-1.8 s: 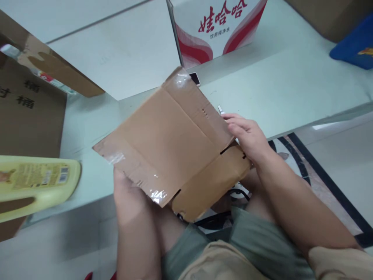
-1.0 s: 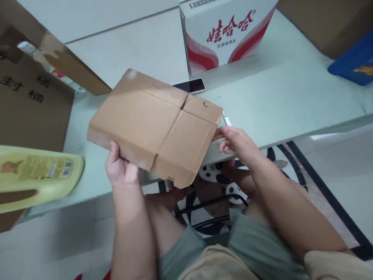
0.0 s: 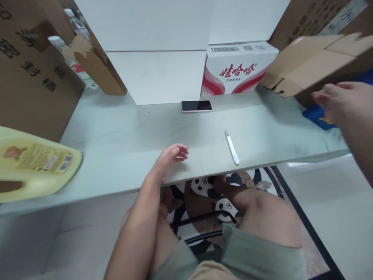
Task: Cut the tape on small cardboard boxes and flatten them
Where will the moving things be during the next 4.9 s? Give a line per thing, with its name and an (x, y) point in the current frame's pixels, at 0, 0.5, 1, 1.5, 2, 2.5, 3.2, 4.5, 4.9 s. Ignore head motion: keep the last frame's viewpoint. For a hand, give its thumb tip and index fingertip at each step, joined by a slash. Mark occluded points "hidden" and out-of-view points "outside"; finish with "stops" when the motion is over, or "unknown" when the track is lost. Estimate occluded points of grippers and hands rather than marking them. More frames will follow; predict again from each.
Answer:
small brown cardboard box with clear tape: (309, 64) (271, 82) stops
small taped cardboard box with black marks: (100, 68) (100, 68) (100, 68) (96, 93) (181, 151) (198, 144) (185, 135) (191, 143) (191, 142)
left hand: (180, 147)/(186, 150) (164, 146)/(173, 149) (121, 140)/(133, 145) (101, 142)/(115, 145) (79, 154)/(97, 137) (165, 134)/(158, 128) (150, 135)/(152, 129) (194, 164)/(201, 155) (194, 163)/(199, 154)
right hand: (304, 90)/(317, 90) (232, 142)/(231, 140) (138, 136)/(130, 135) (89, 101)/(83, 100) (195, 163)/(197, 141) (224, 149)/(238, 127) (235, 147)/(223, 144) (229, 157)/(226, 143) (229, 154)/(228, 142)

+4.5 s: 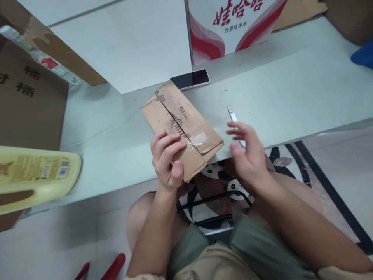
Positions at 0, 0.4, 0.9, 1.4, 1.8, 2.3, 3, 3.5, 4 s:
white utility knife: (233, 118) (237, 127) (276, 153) (265, 168) (236, 169) (282, 162) (241, 164) (271, 166) (258, 165)
right hand: (228, 143)/(224, 124) (233, 136)/(232, 121) (260, 158)/(253, 143) (240, 169)/(225, 161) (221, 166)/(208, 165) (289, 160)/(260, 161) (224, 160)/(211, 160) (246, 157)/(231, 164) (240, 159)/(224, 162)

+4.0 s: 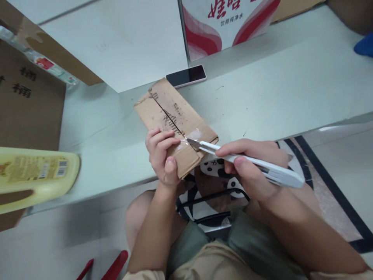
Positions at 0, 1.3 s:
small taped cardboard box with black marks: (176, 126) (166, 123)
white utility knife: (248, 162) (226, 112)
left hand: (171, 157)/(180, 143) (186, 160)/(160, 127)
right hand: (231, 156)/(215, 160) (212, 139)/(208, 136)

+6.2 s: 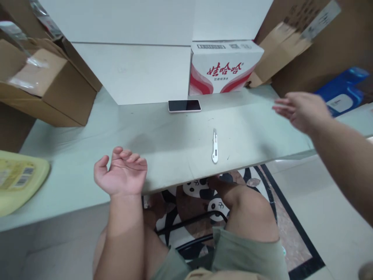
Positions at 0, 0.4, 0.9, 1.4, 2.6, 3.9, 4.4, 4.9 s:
small taped cardboard box with black marks: (279, 54) (250, 81) (250, 81) hidden hidden hidden hidden hidden
small taped cardboard box with torn flap: (54, 87) (54, 87) (54, 87) (69, 101) (170, 146) (181, 129) (163, 156) (162, 166)
left hand: (103, 153)/(112, 152) (58, 169)/(70, 167) (24, 182)/(12, 200) (3, 191)/(12, 202) (122, 146)/(143, 149) unknown
right hand: (277, 90)/(275, 93) (220, 132)/(218, 129) (45, 123)/(25, 114) (59, 122)/(66, 125) (207, 157)/(223, 127) (211, 166)/(207, 133) (202, 172)/(191, 152) (196, 169)/(183, 155)

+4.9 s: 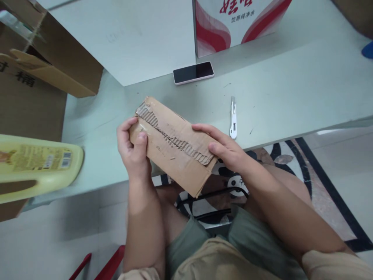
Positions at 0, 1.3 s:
left hand: (144, 134)/(135, 121) (186, 157)/(194, 151)
right hand: (205, 146)/(189, 131) (200, 157)/(189, 144)

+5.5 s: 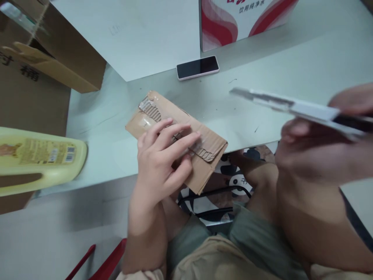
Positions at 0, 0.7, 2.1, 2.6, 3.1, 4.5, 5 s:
small taped cardboard box with torn flap: (178, 140) (178, 140) (168, 117) (176, 136) (198, 120) (208, 110) (196, 129)
white utility knife: (303, 111) (248, 104) (252, 107) (252, 107) hidden hidden hidden
left hand: (183, 155)/(202, 138) (185, 157)/(206, 144) (99, 142)/(107, 139) (102, 138)/(121, 141) unknown
right hand: (355, 94)/(318, 125) (223, 127)/(226, 119) (237, 119)/(220, 137) (233, 127)/(214, 123) (242, 130)/(234, 112) (264, 102)/(253, 112) (260, 109)/(255, 123)

